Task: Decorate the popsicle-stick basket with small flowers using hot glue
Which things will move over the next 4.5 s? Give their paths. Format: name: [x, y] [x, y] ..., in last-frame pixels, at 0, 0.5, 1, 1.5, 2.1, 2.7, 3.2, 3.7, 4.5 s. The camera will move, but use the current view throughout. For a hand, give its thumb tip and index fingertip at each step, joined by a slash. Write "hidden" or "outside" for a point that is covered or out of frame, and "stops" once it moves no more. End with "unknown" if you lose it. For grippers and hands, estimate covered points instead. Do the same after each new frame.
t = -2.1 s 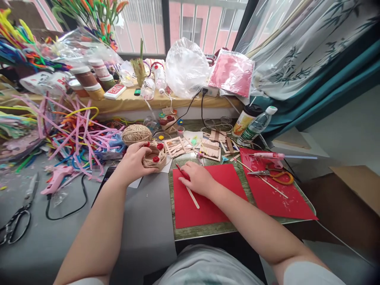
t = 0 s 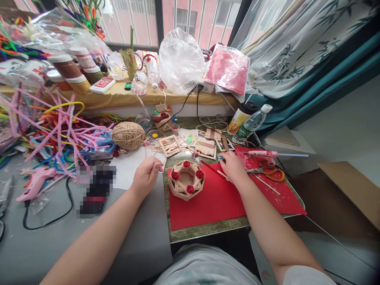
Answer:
small blue flower: [221, 158] [228, 148] [245, 145] [222, 158] [179, 156] [177, 165] stops
left hand: [158, 164]/[161, 171] [173, 174]/[174, 170] [174, 175]/[176, 172] [179, 163]/[181, 158] [173, 160]/[176, 159] [172, 162]/[174, 163] [174, 163]/[174, 162] [177, 167]/[175, 167] [178, 168]/[174, 167]
right hand: [221, 159]/[218, 155] [229, 153]/[225, 149] [241, 148]/[249, 140] [217, 161]/[220, 152] [181, 158]/[179, 154] [178, 163]/[178, 163] [177, 164]/[175, 166] [178, 160]/[178, 163] [205, 132]/[201, 133]

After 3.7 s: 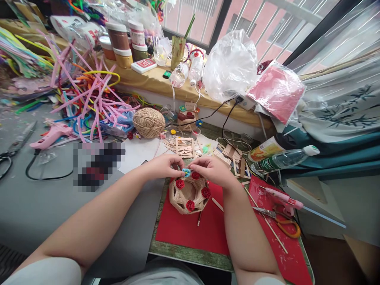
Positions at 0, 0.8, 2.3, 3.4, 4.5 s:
small blue flower: [186, 172] [186, 173] [188, 173] [189, 172] [202, 155]
left hand: [187, 175]/[183, 173] [186, 175]/[182, 172] [180, 155]/[180, 156] [177, 148]/[180, 152] [187, 164]/[191, 155]
right hand: [190, 168]/[188, 170] [238, 154]/[232, 152] [193, 172]/[194, 176] [192, 173]/[193, 174] [207, 155]/[204, 154]

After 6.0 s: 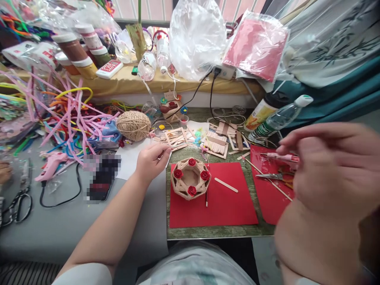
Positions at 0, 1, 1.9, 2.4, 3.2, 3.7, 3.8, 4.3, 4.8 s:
small blue flower: [197, 141] [190, 138] [189, 139] [191, 142] [191, 139] [198, 136] [200, 141] [217, 161] [221, 164]
orange-handled scissors: [279, 178] [279, 178] [279, 178] [279, 178] [296, 178] [242, 222] [237, 225] [228, 205] [229, 202]
pink hot glue gun with red label: [287, 160] [287, 160] [293, 157] stops
left hand: [169, 151]/[172, 152] [167, 149]/[170, 150] [169, 150]/[171, 150] [169, 150]/[171, 150] [168, 148]/[170, 151] [174, 157]/[174, 161] [176, 161]/[176, 166] [194, 181]/[195, 184] [198, 185]/[200, 188]

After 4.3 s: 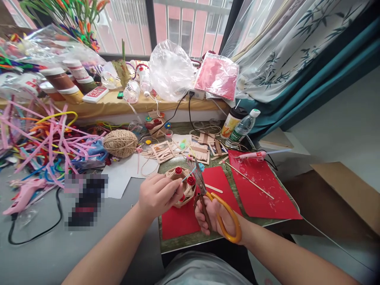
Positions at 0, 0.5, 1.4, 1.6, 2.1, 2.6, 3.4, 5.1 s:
small blue flower: [201, 167] [204, 170] [205, 170] [205, 169] [202, 174] [204, 175] [207, 176] [169, 156]
orange-handled scissors: [210, 202] [211, 198] [210, 198] [210, 197] [209, 202] [214, 196] [228, 191] [230, 195]
pink hot glue gun with red label: [253, 156] [253, 156] [253, 156] [253, 156] [253, 156] [253, 156] [253, 156] [268, 159]
left hand: [180, 186]/[180, 187] [184, 188]/[185, 190] [182, 185]/[181, 190] [182, 184]/[180, 189] [179, 182]/[178, 186] [174, 177]/[173, 182] [163, 163]/[164, 161] [171, 160]/[167, 160]
right hand: [213, 198]/[202, 210] [214, 191]/[203, 209] [210, 190]/[204, 206] [209, 190]/[204, 206] [208, 197]/[205, 212] [224, 193]/[208, 207] [231, 194]/[237, 193] [268, 171]/[268, 161]

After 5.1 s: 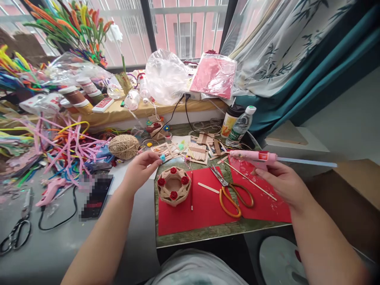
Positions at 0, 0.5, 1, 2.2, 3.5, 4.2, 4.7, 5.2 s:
small blue flower: [163, 158] [167, 171] [169, 171] [169, 171] [167, 169] [167, 169] [167, 170] [169, 172]
pink hot glue gun with red label: [256, 158] [214, 155] [202, 162] [202, 164] [183, 167] stops
left hand: [162, 161]/[159, 161] [162, 175]/[163, 172] [165, 170]/[166, 168] [166, 171]/[168, 169] [161, 170]/[161, 169] stops
right hand: [256, 170]/[258, 160] [213, 165]/[212, 160] [202, 172]/[203, 169] [198, 172]/[200, 169] [180, 174]/[176, 167] [182, 175]/[177, 168] stops

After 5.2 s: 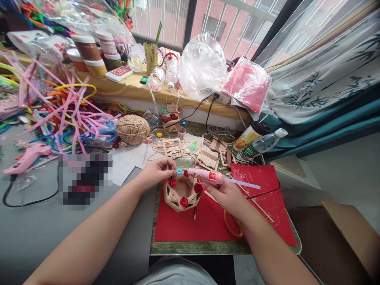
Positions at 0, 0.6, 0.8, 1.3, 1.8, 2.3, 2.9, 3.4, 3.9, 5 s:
pink hot glue gun with red label: [207, 176] [212, 176] [220, 177] [223, 180] [223, 180] [223, 179] [225, 180] [237, 172] [261, 176] [263, 182]
left hand: [178, 172]/[175, 170] [178, 169]/[175, 167] [179, 168]/[177, 167] [181, 170]/[179, 168] [184, 171]/[180, 169] [184, 168]/[181, 166] [185, 173]/[183, 170] [183, 168]/[183, 168] stops
right hand: [204, 183]/[196, 174] [207, 183]/[201, 175] [213, 184]/[207, 176] [217, 186]/[209, 176] [216, 185]/[208, 176] [216, 185]/[209, 175] [217, 185]/[214, 180] [229, 176]/[228, 176] [253, 181]/[255, 187] [255, 185]/[251, 177]

